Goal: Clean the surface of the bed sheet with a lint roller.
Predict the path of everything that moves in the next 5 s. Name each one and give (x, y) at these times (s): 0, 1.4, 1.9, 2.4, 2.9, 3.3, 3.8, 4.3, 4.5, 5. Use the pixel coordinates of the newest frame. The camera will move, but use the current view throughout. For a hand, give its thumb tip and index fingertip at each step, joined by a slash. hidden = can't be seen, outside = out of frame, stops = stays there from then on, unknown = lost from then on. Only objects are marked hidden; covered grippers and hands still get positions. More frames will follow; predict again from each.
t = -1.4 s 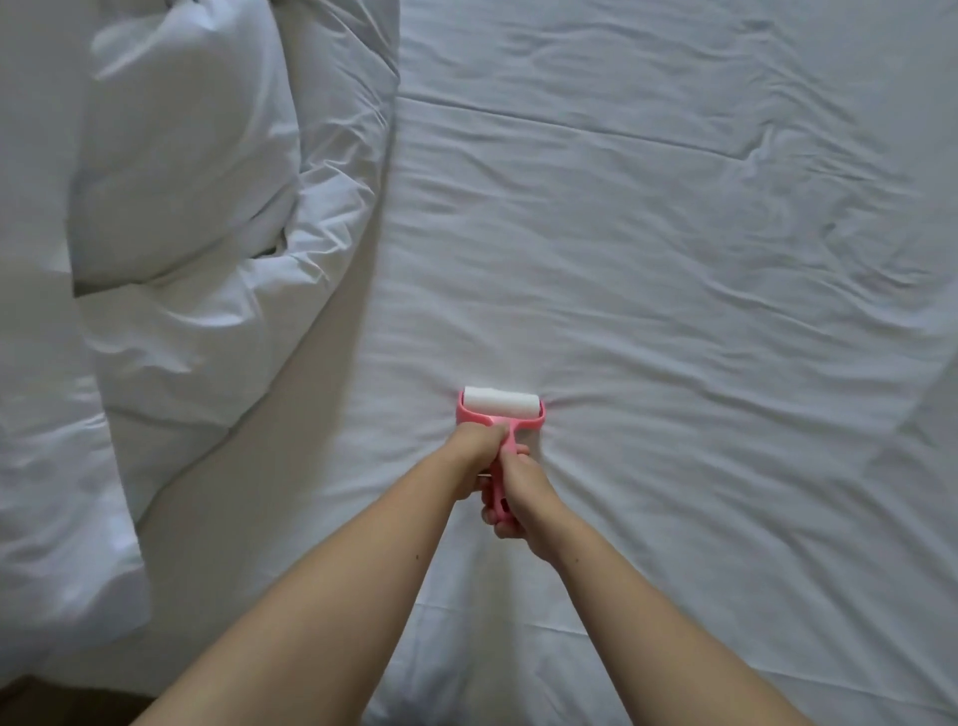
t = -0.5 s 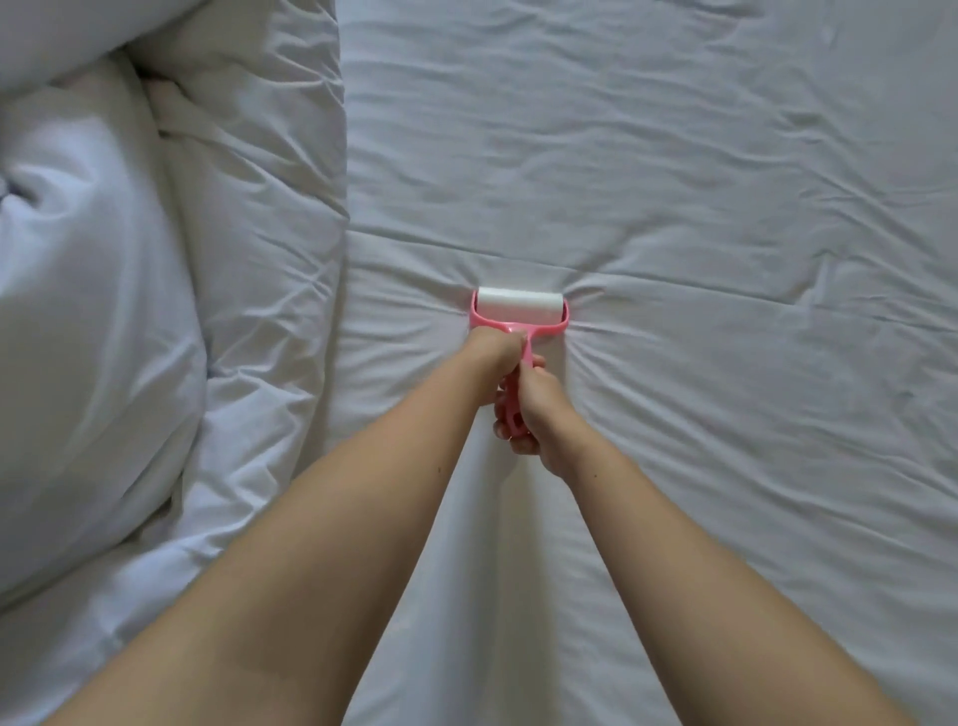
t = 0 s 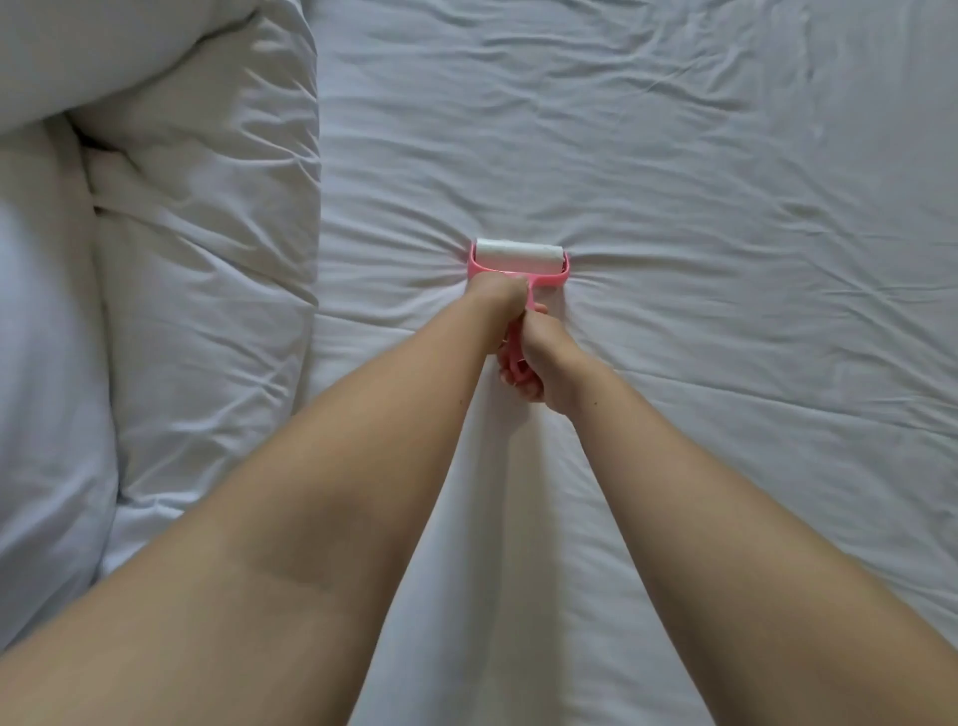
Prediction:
pink lint roller: (522, 280) outside outside outside outside outside (624, 527) (627, 369) (628, 356) (628, 447)
left hand: (522, 283)/(532, 296) outside outside outside outside outside (623, 546)/(634, 563) (626, 372)/(626, 386) (627, 360)/(622, 372) (634, 455)/(633, 470)
right hand: (521, 301)/(499, 334) outside outside outside outside outside (636, 543)/(596, 598) (633, 376)/(599, 421) (634, 363)/(596, 406) (648, 460)/(594, 504)

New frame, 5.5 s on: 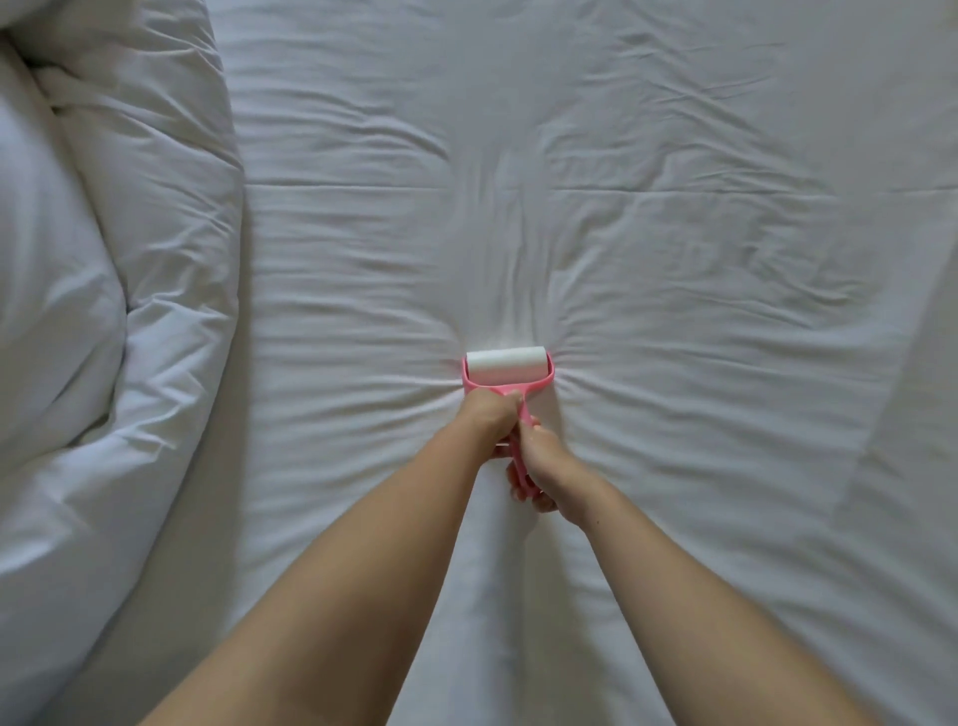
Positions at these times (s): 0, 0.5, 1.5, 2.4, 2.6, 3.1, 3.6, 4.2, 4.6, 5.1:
pink lint roller: (512, 389) (530, 544) outside (581, 666) (563, 603) (549, 674) (533, 647) (638, 706) (587, 611) (615, 656)
left hand: (517, 399)/(528, 407) (537, 552)/(546, 564) outside (580, 657)/(576, 660) (561, 600)/(563, 606) (565, 678)/(578, 684) (547, 655)/(564, 667) (660, 698)/(666, 722) (597, 610)/(594, 623) (635, 661)/(634, 696)
right hand: (524, 390)/(494, 441) (544, 554)/(509, 601) outside (597, 691)/outside (577, 631)/(576, 684) (572, 689)/outside (553, 666)/(575, 690) outside (601, 634)/(594, 687) (635, 706)/outside

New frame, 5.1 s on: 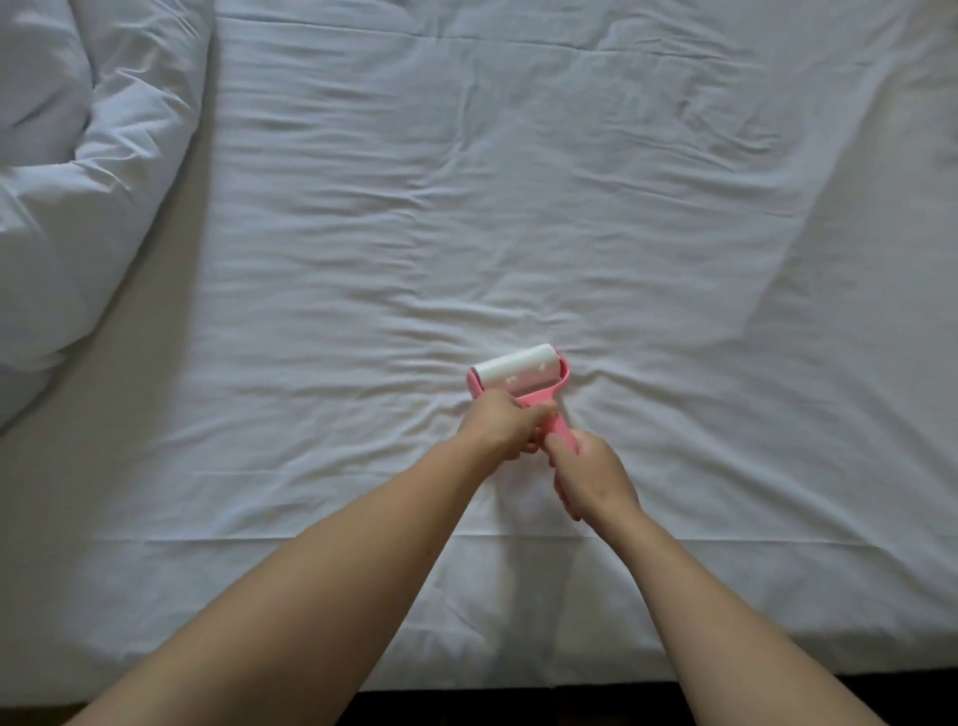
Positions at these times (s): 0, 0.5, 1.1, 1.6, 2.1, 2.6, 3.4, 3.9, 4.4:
pink lint roller: (530, 397) (534, 372) (522, 306) (544, 394) (572, 408) (595, 334) (570, 136) (554, 37) (567, 89)
left hand: (549, 406)/(546, 432) (540, 376)/(539, 405) (532, 309)/(523, 334) (553, 399)/(546, 424) (592, 418)/(587, 434) (593, 343)/(593, 366) (570, 142)/(564, 175) (561, 37)/(549, 69) (573, 92)/(565, 123)
right hand: (542, 425)/(545, 461) (535, 381)/(517, 428) (528, 316)/(521, 366) (550, 404)/(543, 458) (587, 424)/(601, 481) (601, 340)/(574, 392) (575, 132)/(553, 190) (562, 32)/(547, 91) (574, 80)/(552, 146)

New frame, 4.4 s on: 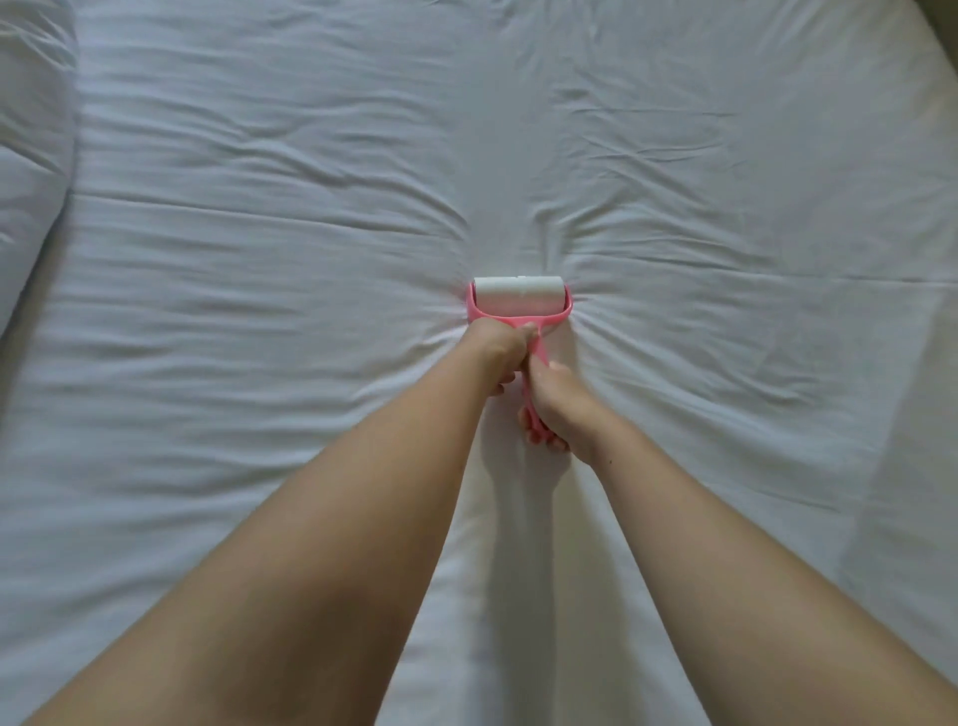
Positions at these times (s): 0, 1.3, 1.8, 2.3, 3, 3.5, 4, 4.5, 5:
pink lint roller: (525, 322) outside outside outside outside outside outside (826, 606) (868, 495)
left hand: (534, 325)/(525, 352) outside outside outside outside outside outside (818, 599)/(788, 608) (860, 479)/(850, 520)
right hand: (532, 326)/(502, 393) outside outside outside outside outside outside (852, 636)/(813, 697) (911, 509)/(870, 577)

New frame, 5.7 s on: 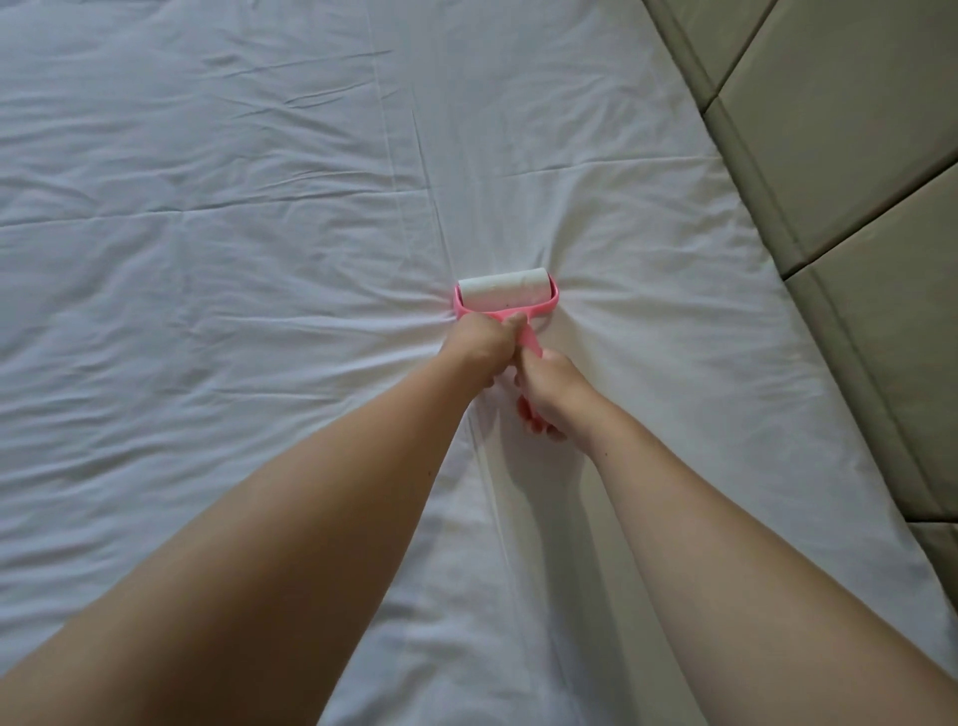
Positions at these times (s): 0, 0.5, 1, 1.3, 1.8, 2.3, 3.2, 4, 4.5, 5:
pink lint roller: (513, 314) (538, 425) (574, 583) (598, 707) outside outside outside outside outside outside
left hand: (519, 311)/(517, 344) (551, 435)/(544, 467) (602, 640)/(591, 663) outside outside outside outside outside unknown
right hand: (519, 323)/(511, 378) (552, 452)/(537, 526) (608, 676)/outside outside outside outside outside outside unknown

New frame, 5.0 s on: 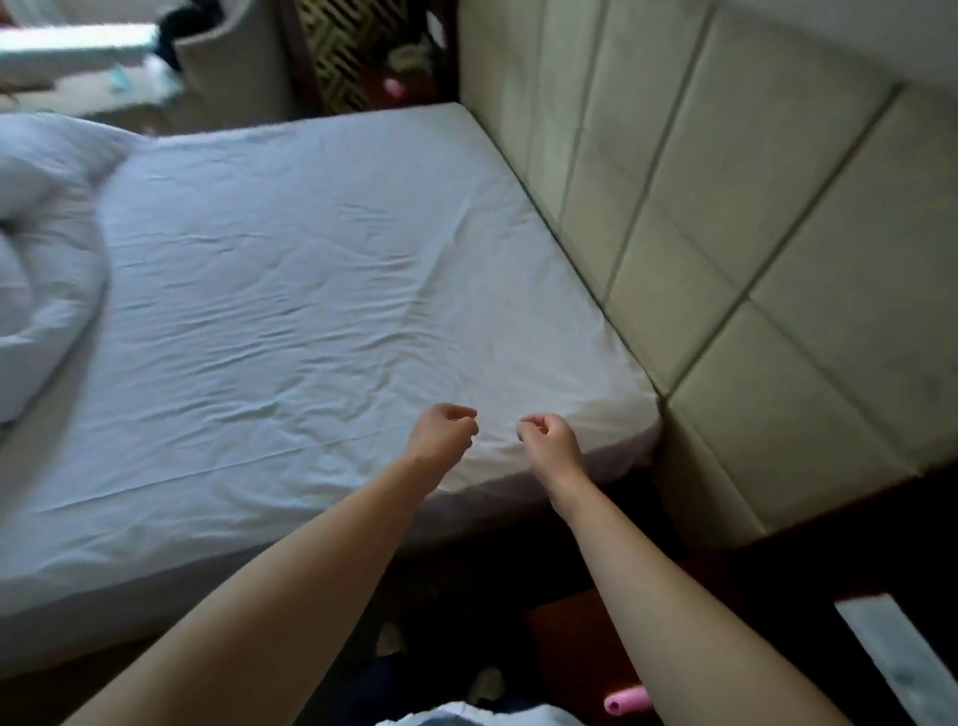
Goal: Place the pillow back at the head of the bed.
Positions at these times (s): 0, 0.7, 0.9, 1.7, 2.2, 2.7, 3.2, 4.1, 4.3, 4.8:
white pillow: hidden outside outside outside outside outside outside outside outside (102, 388)
left hand: (469, 431)/(477, 418) outside outside outside outside outside outside outside outside outside
right hand: (521, 426)/(518, 425) (65, 321)/(70, 319) outside outside outside outside outside outside outside (10, 285)/(116, 321)

